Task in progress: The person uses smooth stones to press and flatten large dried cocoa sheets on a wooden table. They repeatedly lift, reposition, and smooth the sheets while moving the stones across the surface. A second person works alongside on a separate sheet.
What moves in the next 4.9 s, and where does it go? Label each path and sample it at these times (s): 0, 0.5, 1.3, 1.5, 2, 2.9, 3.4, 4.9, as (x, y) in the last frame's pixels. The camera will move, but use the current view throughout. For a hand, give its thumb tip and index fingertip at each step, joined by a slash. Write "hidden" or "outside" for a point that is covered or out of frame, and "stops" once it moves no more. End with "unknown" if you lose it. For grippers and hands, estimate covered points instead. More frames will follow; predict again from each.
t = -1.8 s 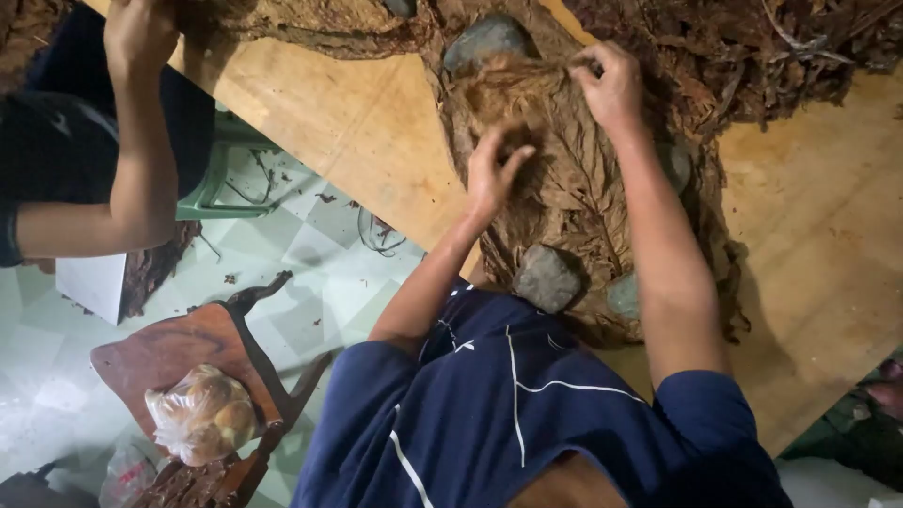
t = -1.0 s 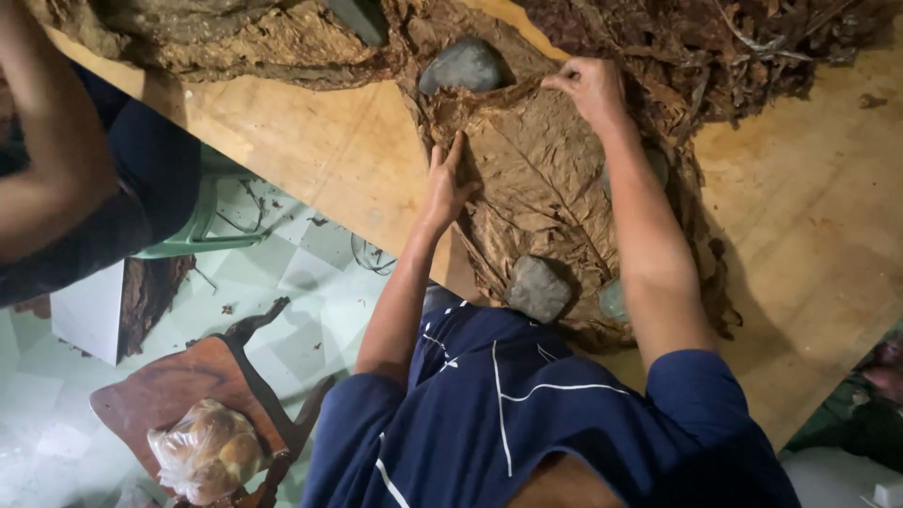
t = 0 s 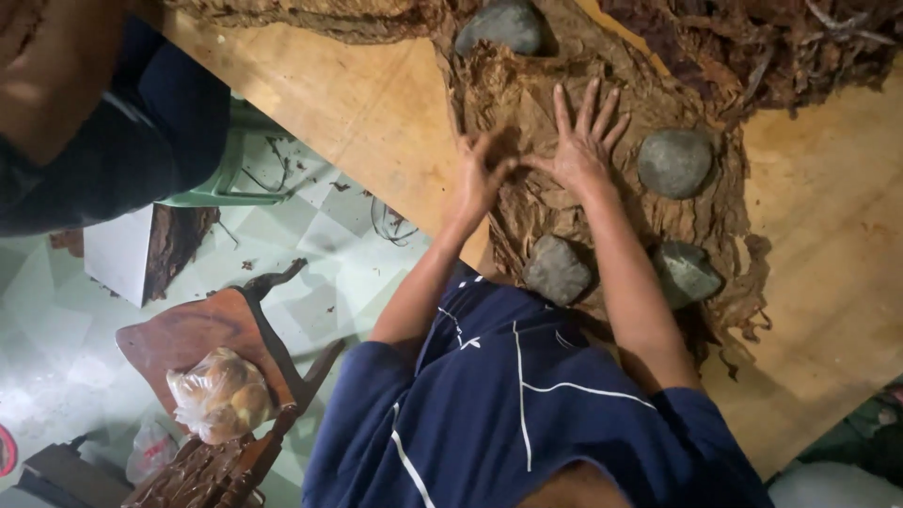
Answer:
dark blue-grey oval stone: (501, 28) (510, 28) outside (520, 90) (543, 81) (517, 47) stops
left hand: (514, 161)/(502, 127) (491, 53)/(492, 12) (502, 17)/outside (537, 126)/(535, 42) (535, 119)/(538, 49) (516, 172)/(528, 133) (616, 136)/(629, 96) (609, 133)/(626, 87)
right hand: (515, 159)/(561, 84) (523, 158)/(558, 84) (489, 150)/(528, 58) (510, 136)/(527, 55) (572, 93)/(600, 48) (520, 176)/(551, 100) (514, 213)/(534, 173) (855, 66)/(885, 12)

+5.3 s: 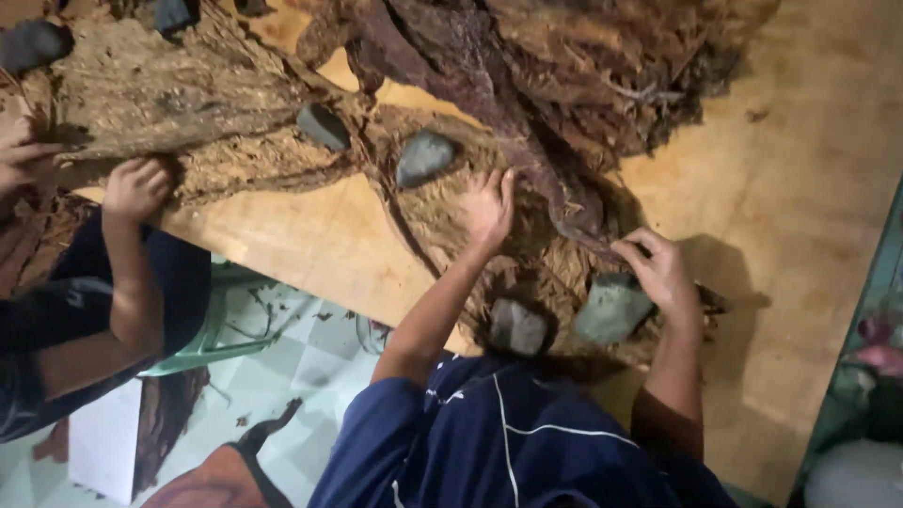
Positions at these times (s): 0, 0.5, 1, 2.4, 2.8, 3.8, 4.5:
large brown dried leaf sheet: (519, 127) (523, 178) (539, 220) (659, 188) (530, 222) (504, 232) (520, 238)
left hand: (512, 173)/(506, 179) (526, 218)/(526, 205) (488, 230)/(493, 229) (486, 251)/(486, 244) (440, 223)/(475, 224) (468, 198)/(467, 218) (457, 247)/(475, 248)
right hand: (612, 243)/(616, 248) (571, 259)/(588, 240) (620, 227)/(626, 222) (776, 175)/(787, 158) (498, 295)/(468, 305) (609, 379)/(607, 355) (632, 338)/(642, 308)

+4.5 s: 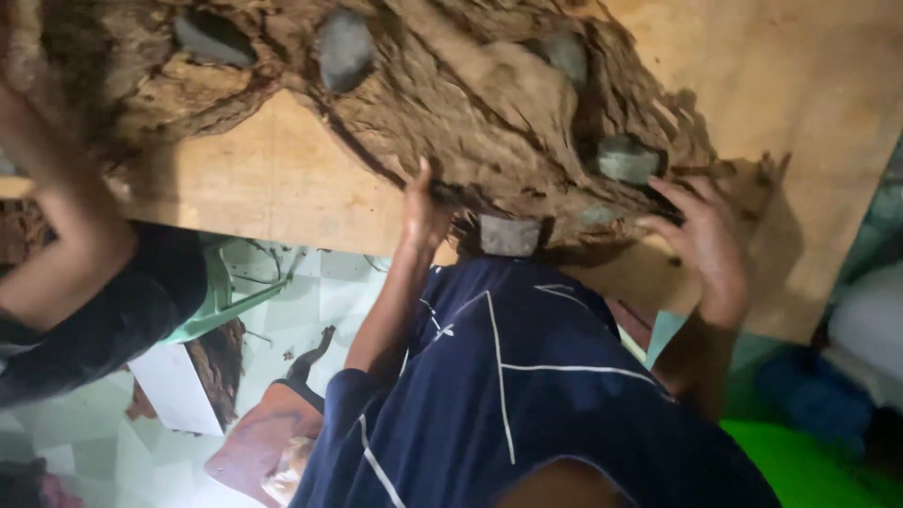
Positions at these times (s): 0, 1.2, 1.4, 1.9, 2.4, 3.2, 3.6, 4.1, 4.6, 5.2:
round grey stone: (563, 59) (563, 59) (563, 59) (563, 59) (563, 59) (563, 59) (563, 59) (557, 69) (629, 37) (544, 113)
large brown dried leaf sheet: (494, 127) (456, 123) (457, 119) (432, 102) (460, 103) (454, 103) (443, 102) stops
left hand: (423, 156)/(446, 151) (363, 184)/(339, 157) (367, 173)/(344, 152) (500, 116)/(464, 74) (538, 123)/(487, 73) (560, 118)/(508, 57) (557, 121)/(501, 66) (538, 114)/(502, 69) (558, 113)/(520, 61) (537, 116)/(519, 59)
right hand: (643, 216)/(651, 178) (494, 14)/(525, 21) (488, 17)/outside (508, 65)/(535, 45) (540, 20)/(562, 40) (566, 49)/(581, 44) (561, 62)/(552, 69) (544, 107)/(536, 47) (610, 57)/outside (547, 111)/(579, 61)

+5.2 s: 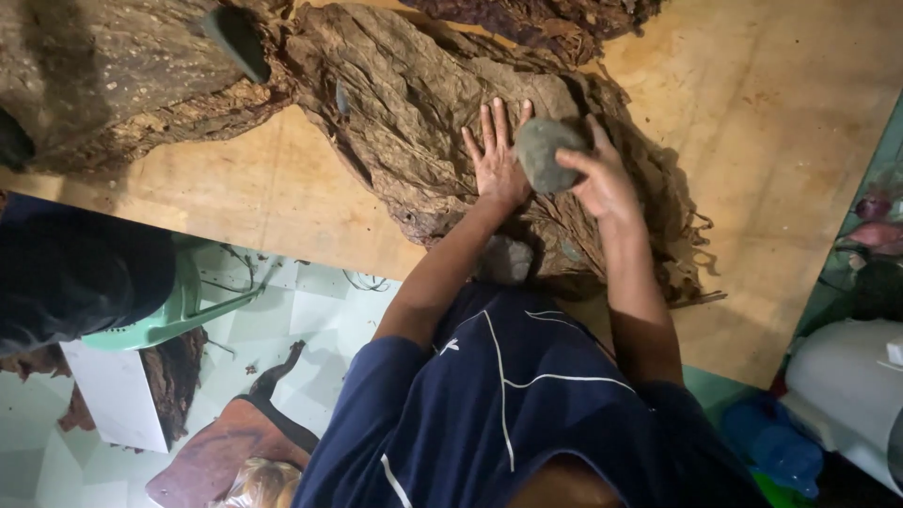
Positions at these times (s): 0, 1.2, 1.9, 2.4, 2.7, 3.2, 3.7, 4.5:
round grey stone: (549, 154) (548, 125) stops
blocky grey stone: (505, 260) (505, 260) (494, 258) (528, 258) (567, 220) (495, 235) (471, 244) (472, 240)
large brown dried leaf sheet: (449, 130) (449, 133) (454, 143) (455, 150) (456, 143) (450, 145) (461, 138) (439, 134)
left hand: (540, 155)/(528, 102) (479, 230)/(495, 215) (382, 185)/(380, 193) (414, 205)/(367, 187) (426, 228)/(419, 213) (434, 264)/(400, 243) (402, 271)/(380, 256) (379, 125)/(353, 100)
right hand: (553, 153)/(583, 110) (523, 156)/(551, 103) (493, 290)/(488, 239) (523, 288)/(531, 233) (552, 257)/(580, 198) (488, 270)/(495, 217) (476, 277)/(453, 231) (400, 49)/(414, 46)

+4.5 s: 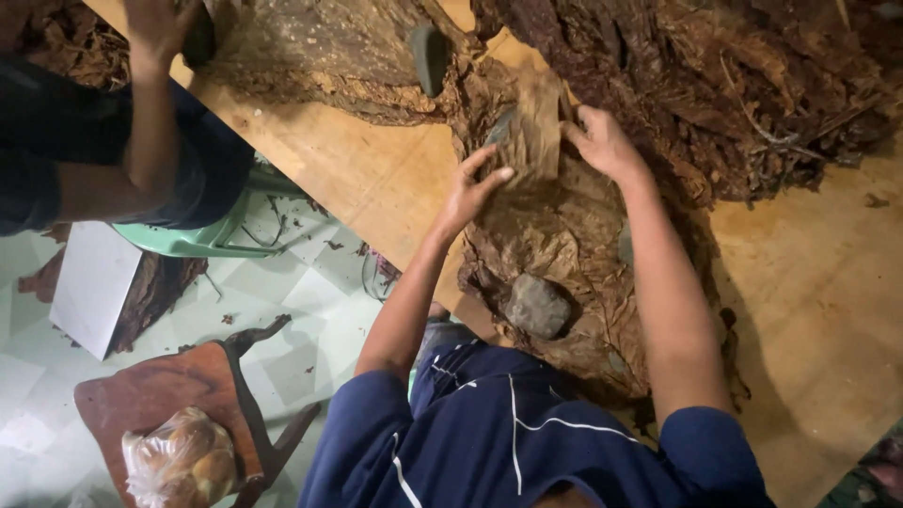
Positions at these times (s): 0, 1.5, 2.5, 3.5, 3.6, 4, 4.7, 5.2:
dark blue-grey oval stone: (499, 131) hidden hidden hidden hidden hidden (516, 124) (509, 110)
large brown dried leaf sheet: (550, 205) (589, 234) (605, 264) (566, 189) (562, 186) (533, 201) (559, 206) (560, 214)
left hand: (516, 176)/(505, 148) (527, 110)/(538, 104) (491, 118)/(498, 108) (466, 162)/(470, 163) (464, 157)/(467, 164) (465, 157)/(459, 164) (503, 150)/(505, 131) (502, 131)/(494, 81)
right hand: (558, 127)/(568, 130) (617, 113)/(572, 89) (797, 6)/(757, 31) (597, 53)/(608, 36) (591, 50)/(613, 30) (541, 161)/(550, 134) (513, 204)/(537, 173) (510, 205)/(525, 162)

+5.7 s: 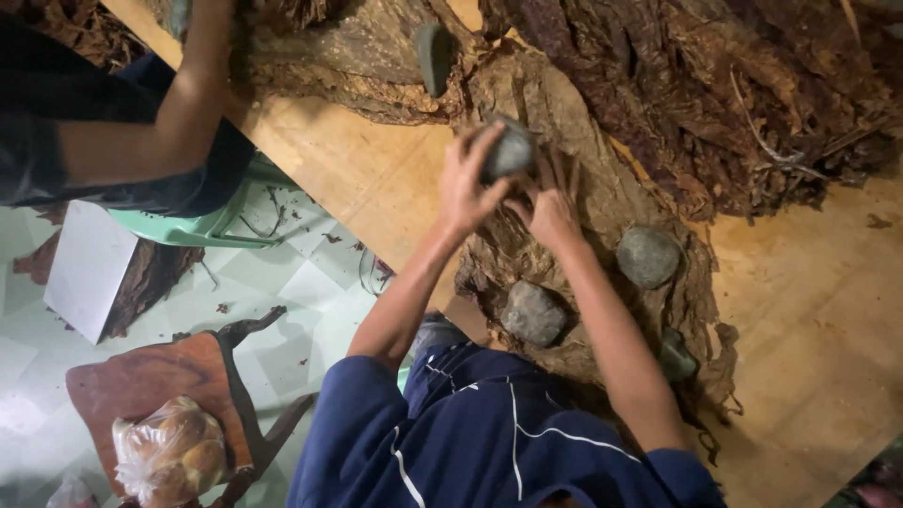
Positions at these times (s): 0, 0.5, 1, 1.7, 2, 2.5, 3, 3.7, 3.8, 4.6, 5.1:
dark blue-grey oval stone: (505, 151) (538, 131) (529, 84) (522, 55) (514, 79) stops
blocky grey stone: (533, 313) (533, 313) (533, 313) (533, 313) (533, 313) (533, 313) (529, 312) (545, 321) (555, 326) (602, 343) (602, 343)
large brown dried leaf sheet: (564, 233) (564, 233) (564, 233) (564, 233) (564, 233) (550, 237) (566, 264) (601, 256) (614, 258) (631, 270) (656, 288)
left hand: (512, 177)/(500, 125) (533, 158)/(547, 110) (526, 116)/(533, 61) (524, 94)/(519, 20) (520, 150)/(514, 104) (462, 238)/(454, 226) (471, 210)/(457, 204) (471, 255)/(445, 229) (474, 268)/(452, 235) (596, 346)/(615, 335) (623, 386)/(616, 382)
right hand: (499, 202)/(515, 173) (515, 221)/(532, 186) (520, 217)/(532, 179) (520, 213)/(534, 172) (522, 218)/(537, 179) (543, 248)/(545, 224) (521, 342)/(549, 296) (526, 347)/(548, 302) (544, 352)/(556, 321) (675, 399)/(674, 399) (642, 363)/(658, 367)

